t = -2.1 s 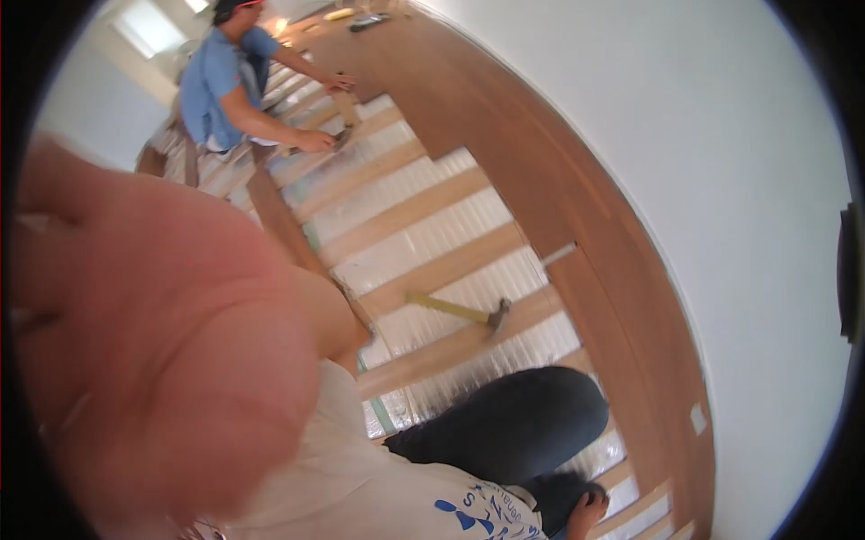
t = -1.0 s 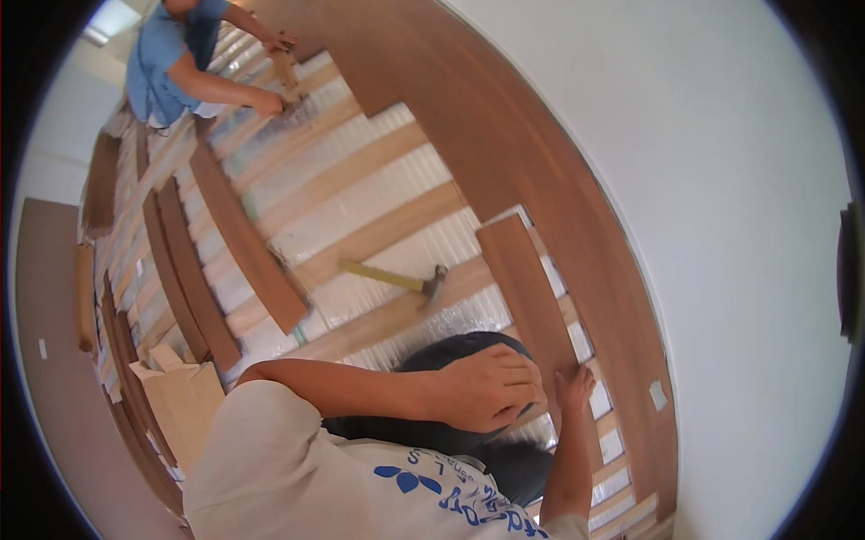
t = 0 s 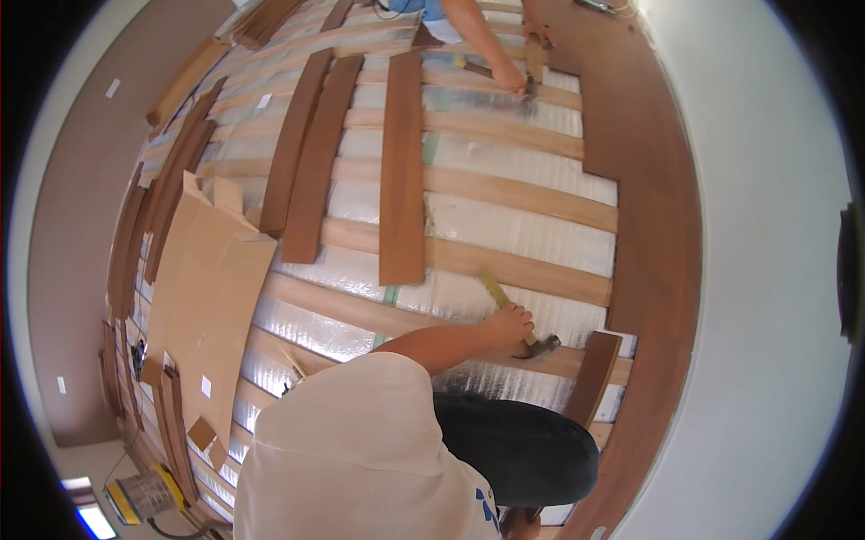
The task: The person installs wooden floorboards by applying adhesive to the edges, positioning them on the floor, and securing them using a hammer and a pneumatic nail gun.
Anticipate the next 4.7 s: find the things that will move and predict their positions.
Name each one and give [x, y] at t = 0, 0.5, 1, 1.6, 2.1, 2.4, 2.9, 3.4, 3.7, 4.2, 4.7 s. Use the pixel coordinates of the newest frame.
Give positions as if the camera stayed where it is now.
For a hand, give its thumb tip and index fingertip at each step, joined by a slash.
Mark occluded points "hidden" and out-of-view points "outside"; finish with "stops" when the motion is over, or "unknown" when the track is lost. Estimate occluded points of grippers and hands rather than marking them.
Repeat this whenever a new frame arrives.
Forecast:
brown wooden floorboard: [584, 402] [584, 401] [572, 347] [528, 306] [515, 294] [488, 264] [442, 241] [394, 189] [397, 188] [354, 181] [367, 185]
claw hammer with yellow handle: [514, 317] [471, 328] [429, 332] stops
left hand: [521, 337]/[520, 328] [500, 351]/[504, 344] [499, 378]/[502, 357] [518, 312]/[515, 313] [502, 279]/[501, 283] [464, 236]/[467, 240] [436, 256]/[436, 261] [384, 212]/[372, 209] [396, 244]/[383, 254] [329, 238]/[334, 259] [347, 232]/[335, 233]
right hand: [521, 506]/[523, 508] [532, 517]/[532, 512] [537, 494]/[543, 491] [525, 479]/[532, 475] [514, 472]/[523, 468] [517, 468]/[526, 464] [519, 462]/[529, 457] [519, 466]/[530, 461] [520, 465]/[533, 460] [512, 458]/[524, 453] [513, 464]/[528, 459]

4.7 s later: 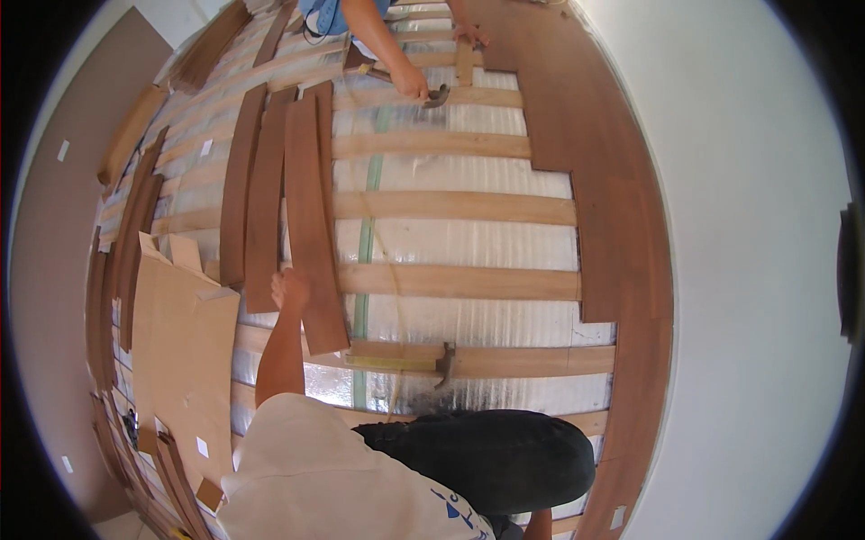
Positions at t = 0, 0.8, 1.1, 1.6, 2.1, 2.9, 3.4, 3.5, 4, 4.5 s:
claw hammer with yellow handle: [406, 364] [413, 361] [436, 384] [502, 366] [516, 345] hidden hidden hidden [473, 350] [473, 350]
left hand: [303, 273]/[292, 276] [423, 376]/[428, 355] [459, 372]/[455, 358] [484, 369]/[486, 350] [489, 342]/[484, 325] [610, 334]/[608, 325] [612, 480]/[618, 477] [597, 484]/[604, 482] [384, 391]/[385, 382] [312, 446]/[318, 437]
right hand: [516, 469]/[530, 461] [513, 488]/[512, 489] [525, 499]/[527, 495] [518, 535]/[518, 535] [514, 537]/[517, 537] [296, 513]/[292, 510] [324, 461]/[330, 461] [317, 458]/[324, 458] outside outside

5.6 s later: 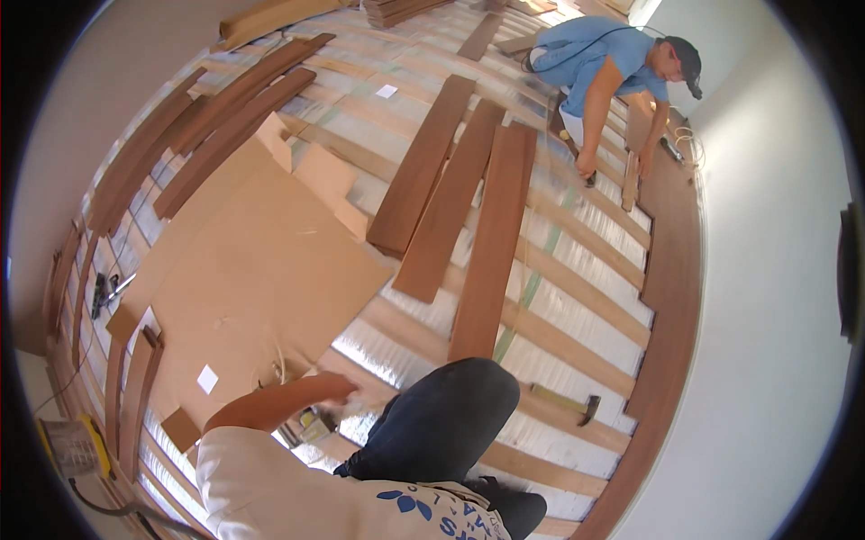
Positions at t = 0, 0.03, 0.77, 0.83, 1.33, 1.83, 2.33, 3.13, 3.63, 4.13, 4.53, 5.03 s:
brown wooden floorboard: [422, 162] [422, 162] [422, 162] [422, 162] [432, 148] [413, 165] [332, 156] [556, 384] [541, 492] [545, 488] [542, 487] [536, 479]
left hand: [337, 394]/[345, 390] [355, 382]/[364, 377] [346, 260]/[340, 252] [355, 252]/[348, 243] [423, 211]/[391, 189] [359, 197]/[354, 212] [316, 284]/[325, 297] [588, 341]/[590, 336] [538, 422]/[554, 407] [502, 360]/[507, 344] [518, 353]/[514, 332] [556, 400]/[558, 386]
right hand: [522, 522]/[525, 522] [523, 517]/[526, 517] [532, 507]/[536, 511] [530, 507]/[534, 511] [517, 516]/[519, 520] [520, 507]/[519, 514] [531, 342]/[539, 331] [547, 485]/[564, 475] outside/[549, 536] [552, 527]/[551, 519] [555, 509]/[542, 507] outside

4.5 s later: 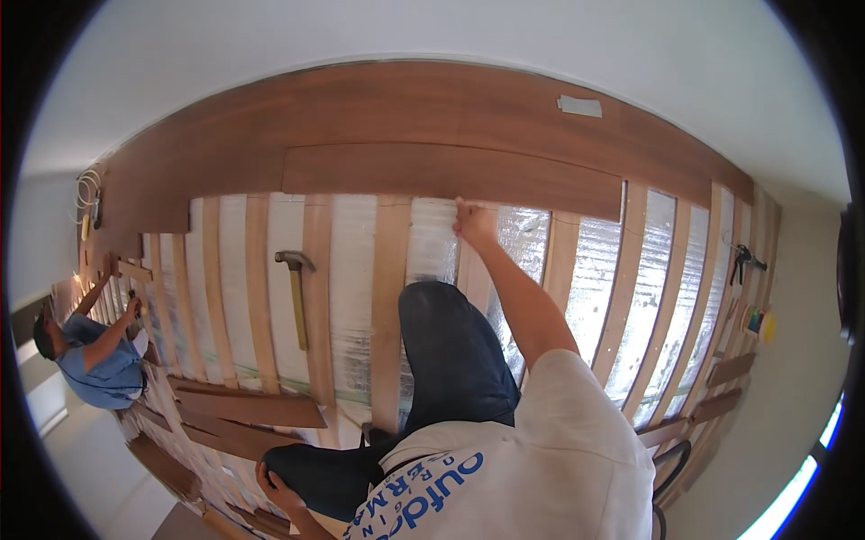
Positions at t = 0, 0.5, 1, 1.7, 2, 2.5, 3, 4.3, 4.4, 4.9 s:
caulking gun with blue adhesive tube: [745, 261] [745, 261] [745, 261] [745, 261] [745, 261] [745, 261] [748, 260] [729, 320] [739, 295] [592, 170]
left hand: [269, 471]/[263, 464] [266, 480]/[260, 473] [252, 403]/[250, 386] [560, 203]/[571, 185] [636, 172]/[637, 152] [641, 176]/[644, 155] [642, 179]/[642, 158] [383, 218]/[379, 222] [375, 204]/[375, 213] [350, 179]/[367, 182]
right hand: [456, 203]/[460, 219] [540, 245]/[568, 232] [533, 241]/[561, 226] [642, 317]/[652, 314] [701, 273]/[714, 279] [719, 255]/[732, 267] [729, 254]/[742, 265] [723, 341]/[716, 344] [726, 340]/[723, 338] [697, 377]/[688, 295]

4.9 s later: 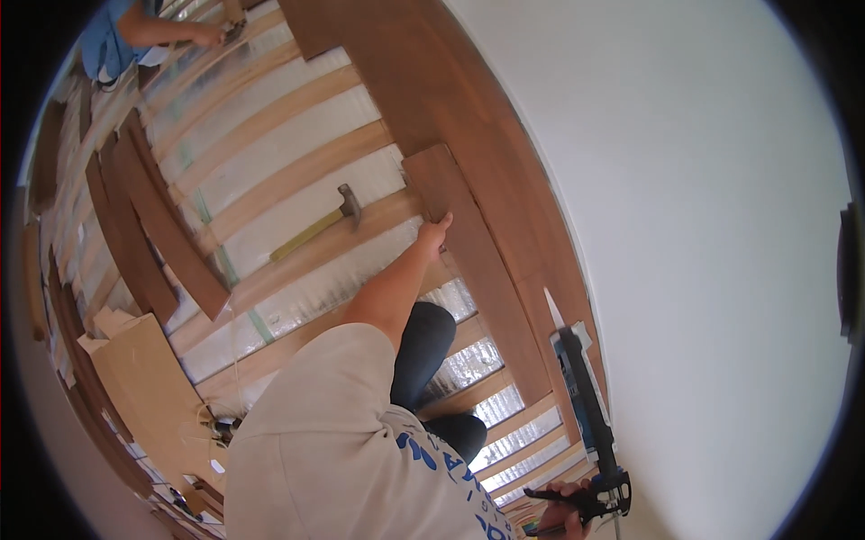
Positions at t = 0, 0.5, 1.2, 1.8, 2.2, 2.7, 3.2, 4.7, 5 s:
brown wooden floorboard: [480, 263] [386, 142] [252, 140] [295, 148] [313, 158] [299, 158] [294, 164] [300, 166] [312, 171]
caulking gun with blue adhesive tube: [588, 412] [659, 500] outside outside outside outside outside [559, 534] [568, 538]
left hand: [456, 213]/[454, 220] [253, 145]/[313, 119] [82, 357]/[99, 252] [131, 338]/[148, 236] [146, 340]/[160, 241] [140, 347]/[162, 235] [143, 355]/[166, 235] [132, 361]/[153, 253] [134, 362]/[155, 257]
right hand: [571, 511]/[582, 485] outside outside outside outside outside outside outside outside

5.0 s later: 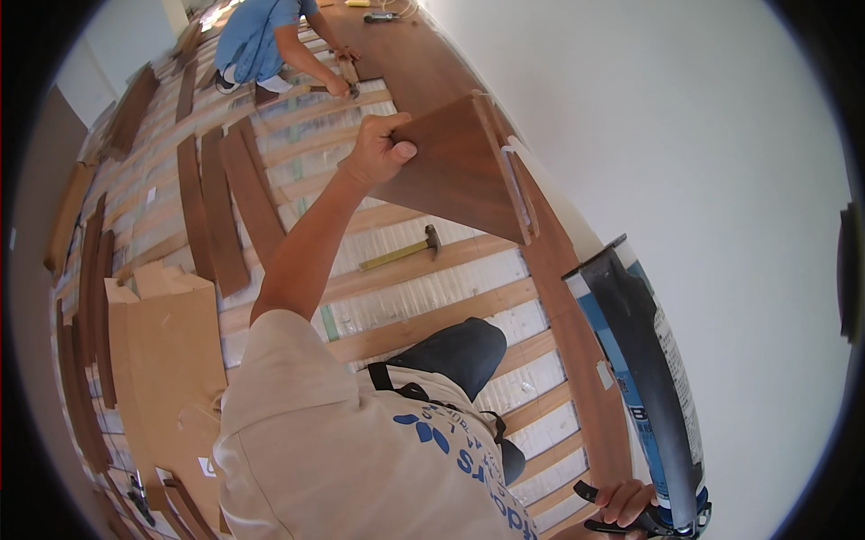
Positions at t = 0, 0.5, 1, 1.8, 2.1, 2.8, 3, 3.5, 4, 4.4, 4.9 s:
brown wooden floorboard: [453, 173] [457, 183] [453, 174] [462, 180] [464, 180] [463, 183] [469, 190] [412, 90] [354, 161] [443, 214] [470, 213]
caulking gun with blue adhesive tube: [649, 389] [629, 366] [644, 395] [635, 383] [633, 375] [636, 387] [644, 398] [742, 433] [706, 420] [632, 296] [592, 192]
left hand: [413, 150]/[407, 143] [418, 158]/[409, 151] [418, 152]/[411, 146] [430, 154]/[418, 148] [432, 155]/[420, 149] [434, 156]/[419, 149] [439, 163]/[423, 154] outside [295, 125]/[336, 128] [418, 213]/[453, 217] [451, 227]/[477, 234]
right hand: [631, 527]/[650, 489] [622, 519]/[622, 504] [625, 528]/[625, 514] [618, 515]/[628, 489] [618, 514]/[638, 476] [630, 530]/[653, 486] outside/[664, 501] outside outside/[665, 517] [622, 474]/[642, 417] [602, 352]/[611, 272]

